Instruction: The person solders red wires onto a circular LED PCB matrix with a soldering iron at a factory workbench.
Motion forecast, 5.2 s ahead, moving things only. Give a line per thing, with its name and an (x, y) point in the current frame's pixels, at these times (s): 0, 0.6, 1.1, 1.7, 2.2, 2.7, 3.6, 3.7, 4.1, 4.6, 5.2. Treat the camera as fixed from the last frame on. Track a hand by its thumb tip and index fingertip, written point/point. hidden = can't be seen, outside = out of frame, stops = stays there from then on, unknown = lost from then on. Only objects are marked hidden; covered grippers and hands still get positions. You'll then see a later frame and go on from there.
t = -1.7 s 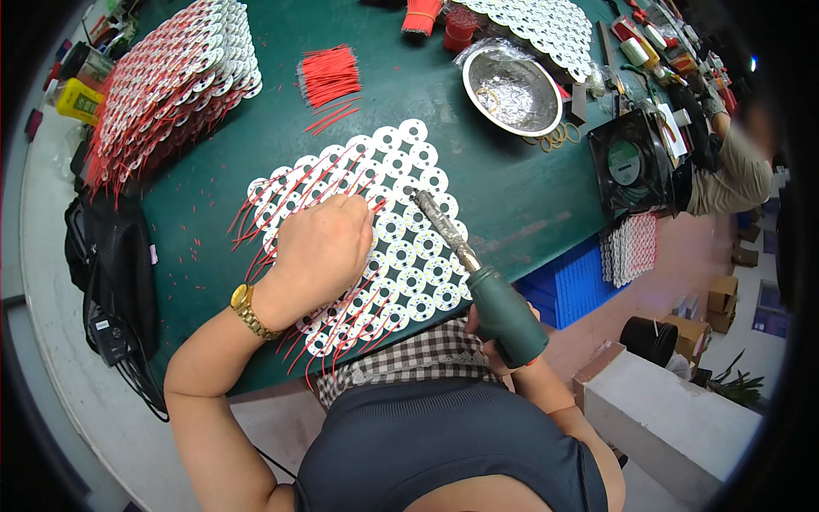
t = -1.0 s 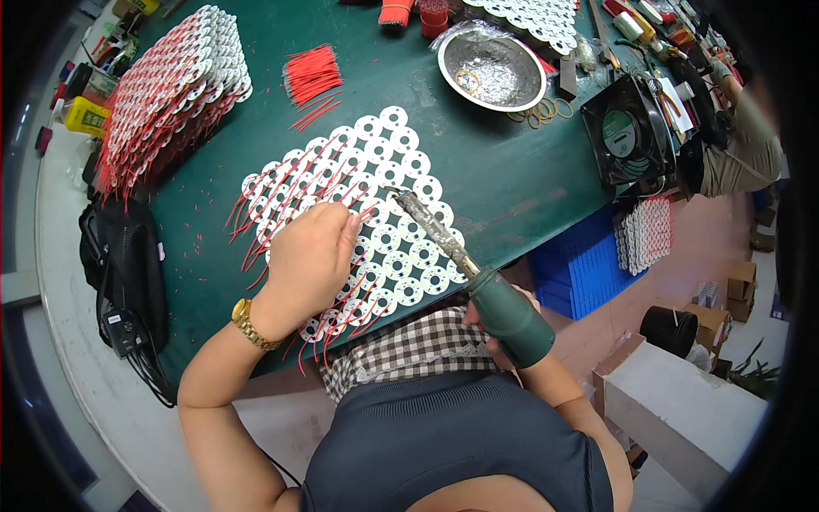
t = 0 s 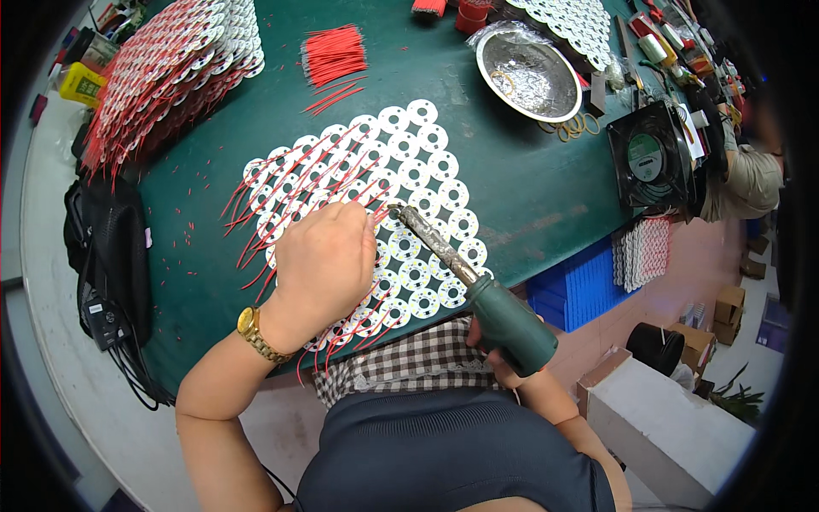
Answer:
green-handled soldering iron: (479, 287) (492, 293) (499, 294) (490, 298) (505, 300) (498, 321) (493, 323) (494, 323) (492, 323) (496, 326) (512, 330)
small bunch of red wires: (375, 216) (378, 217) (385, 222) (386, 219) (388, 215) (383, 254) (391, 247) (392, 246) (390, 247) (393, 255) (398, 265)
left hand: (368, 226)/(356, 233) (371, 221)/(357, 235) (381, 226)/(363, 239) (383, 228)/(366, 241) (383, 226)/(365, 239) (372, 261)/(358, 276) (380, 263)/(367, 273) stops
right hand: (472, 359)/(470, 316) (484, 364)/(478, 321) (494, 367)/(486, 306) (488, 367)/(485, 320) (491, 373)/(487, 320) (484, 383)/(488, 328) (480, 390)/(480, 346) (480, 390)/(481, 344) (478, 389)/(480, 341) (478, 395)/(483, 343) (488, 395)/(493, 336)

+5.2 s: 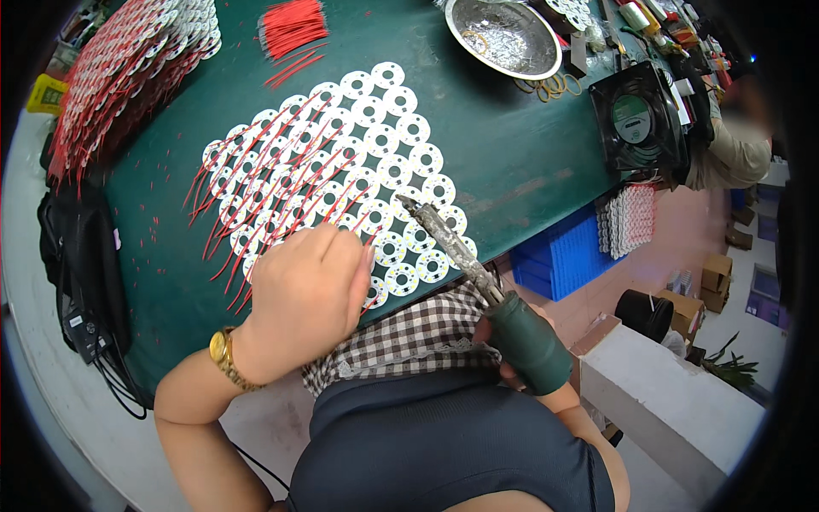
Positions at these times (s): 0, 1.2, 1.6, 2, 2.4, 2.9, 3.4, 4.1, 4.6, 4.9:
green-handled soldering iron: (499, 303) (511, 298) (489, 285) (480, 281) (478, 283) (474, 281) (469, 275) (465, 268) (497, 279) (505, 317)
small bunch of red wires: (294, 67) (294, 67) (294, 67) (294, 67) (303, 76) hidden hidden (302, 222) (369, 255) (368, 248)
left hand: (360, 255)/(342, 270) (362, 245)/(348, 249) (306, 93)/(289, 95) (294, 74)/(284, 71) (278, 85)/(278, 76) (287, 55)/(285, 32) (287, 53)/(289, 40) (302, 226)/(293, 231) (362, 265)/(354, 277) (359, 264)/(351, 277)
right hand: (479, 374)/(480, 310) (489, 365)/(491, 311) (472, 354)/(482, 300) (472, 347)/(482, 292) (469, 345)/(481, 290) (470, 345)/(483, 289) (466, 338)/(479, 282) (463, 336)/(461, 276) (484, 354)/(479, 296) (494, 380)/(489, 326)

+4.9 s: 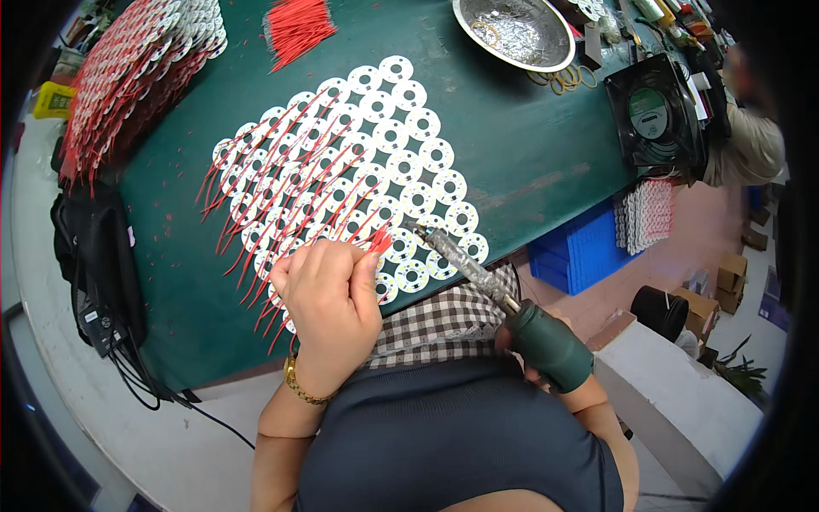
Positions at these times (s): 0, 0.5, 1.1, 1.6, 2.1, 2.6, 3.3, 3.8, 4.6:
green-handled soldering iron: (516, 312) (512, 316) (509, 319) (530, 326) (514, 326) (509, 325) (529, 325) (514, 339) (511, 337)
small bunch of red wires: (377, 243) (379, 244) (379, 244) (366, 244) (396, 249) (393, 248) (395, 285) (394, 281) (392, 275)
left hand: (369, 258)/(361, 271) (373, 255)/(365, 267) (371, 255)/(365, 267) (369, 261)/(361, 266) (388, 267)/(380, 269) (385, 259)/(382, 269) (383, 295)/(376, 297) (384, 284)/(376, 291) (385, 288)/(379, 284)
right hand: (502, 376)/(500, 321) (504, 378)/(501, 331) (495, 380)/(499, 334) (504, 382)/(510, 332) (502, 387)/(509, 339) (497, 385)/(509, 337) (503, 388)/(513, 336) (504, 394)/(509, 345) (501, 391)/(509, 346)

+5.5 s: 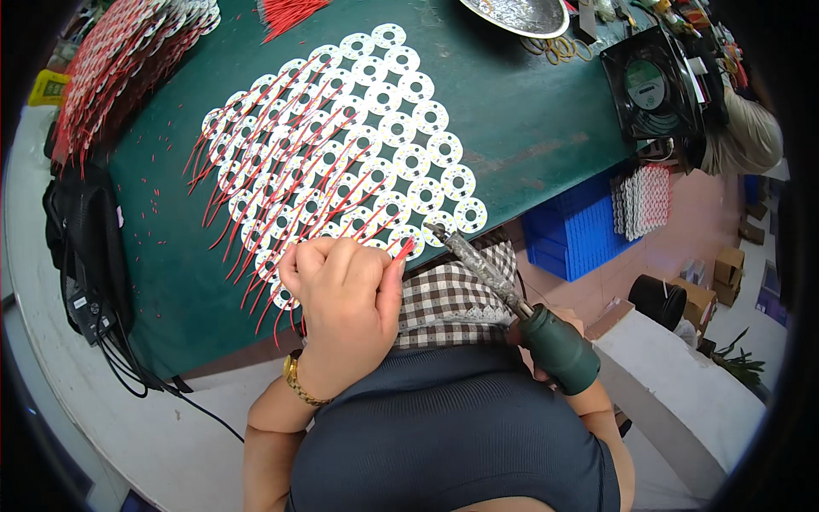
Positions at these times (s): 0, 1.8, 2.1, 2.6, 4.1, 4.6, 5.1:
green-handled soldering iron: (529, 316) (543, 324) (532, 327) (526, 325) (546, 319) (526, 319) (520, 315)
small bunch of red wires: (403, 252) (422, 241) (434, 236) (431, 235) (415, 241) (398, 262) (383, 269)
left hand: (397, 267)/(387, 271) (407, 263)/(397, 262) (422, 246)/(415, 247) (427, 250)/(413, 249) (404, 256)/(400, 257) (386, 273)/(382, 273) (369, 281)/(362, 277)
right hand: (506, 378)/(515, 324) (509, 386)/(519, 336) (518, 366)/(521, 350) (515, 390)/(520, 341) (510, 377)/(525, 328) (503, 374)/(517, 323) (499, 370)/(512, 330)

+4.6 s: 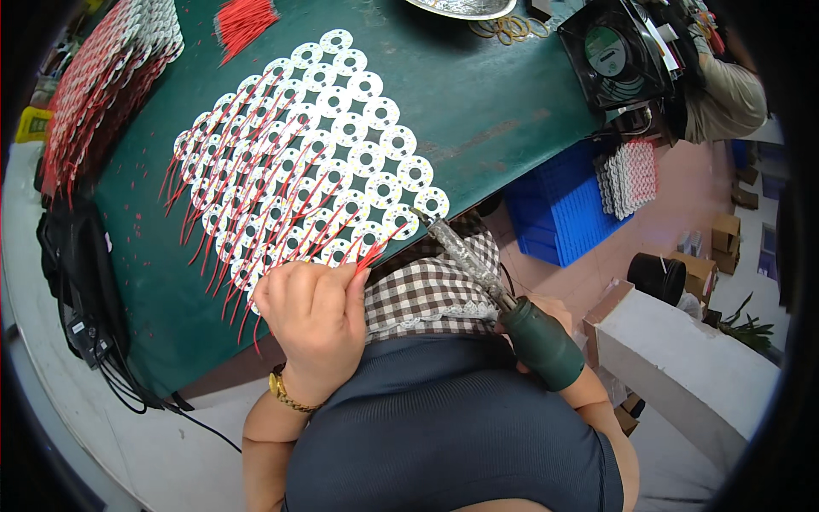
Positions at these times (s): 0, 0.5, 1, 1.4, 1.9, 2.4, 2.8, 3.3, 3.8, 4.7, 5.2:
green-handled soldering iron: (512, 307) (505, 304) (492, 296) (485, 290) (501, 290) (495, 308) (494, 312) (501, 315) (506, 311) (517, 289) (526, 272)
small bunch of red wires: (367, 260) (354, 269) (342, 283) (331, 287) (343, 266) (347, 269) (346, 268) (350, 269) stops
left hand: (358, 272)/(352, 272) (343, 282)/(334, 278) (331, 288)/(322, 286) (319, 297)/(309, 293) (346, 264)/(340, 266) (351, 270)/(345, 270) (347, 268)/(344, 268) (350, 269)/(346, 269) stops
right hand: (494, 366)/(503, 312) (490, 362)/(499, 320) (483, 357)/(491, 302) (478, 349)/(490, 292) (491, 357)/(496, 299) (495, 369)/(498, 319) (494, 379)/(499, 322) (502, 374)/(504, 327) (502, 363)/(508, 326) (520, 363)/(512, 314) (556, 337)/(516, 306)

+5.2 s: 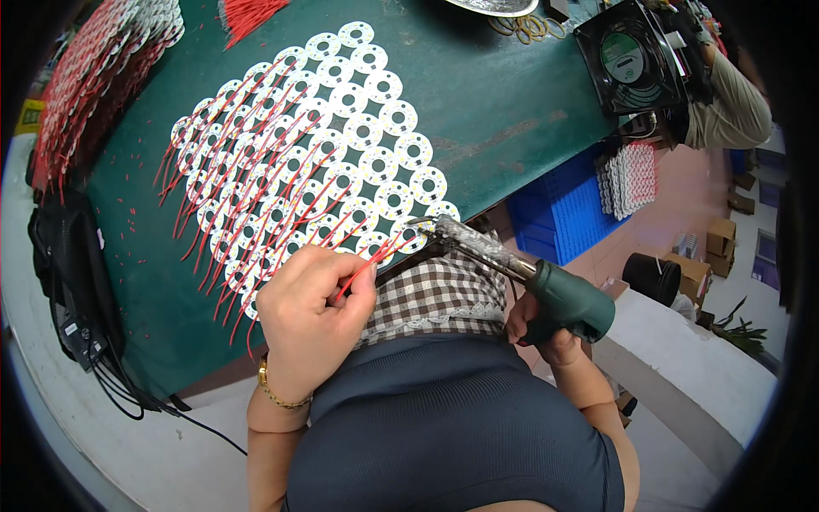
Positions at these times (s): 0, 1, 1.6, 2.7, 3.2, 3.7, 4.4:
green-handled soldering iron: (534, 274) (509, 288) (502, 292) (515, 294) (501, 288) (516, 282) (515, 266)
small bunch of red wires: (361, 268) (371, 218) (364, 223) (365, 218) (362, 220) (366, 219) (356, 185)
left hand: (362, 270)/(359, 271) (369, 221)/(361, 229) (368, 226)/(360, 241) (369, 220)/(361, 237) (364, 221)/(358, 236) (364, 225)/(361, 236) (362, 188)/(354, 194)
right hand: (564, 340)/(522, 307) (504, 357)/(498, 301) (498, 364)/(503, 302) (498, 366)/(503, 306) (489, 362)/(494, 300) (494, 360)/(500, 303) (494, 351)/(503, 280)

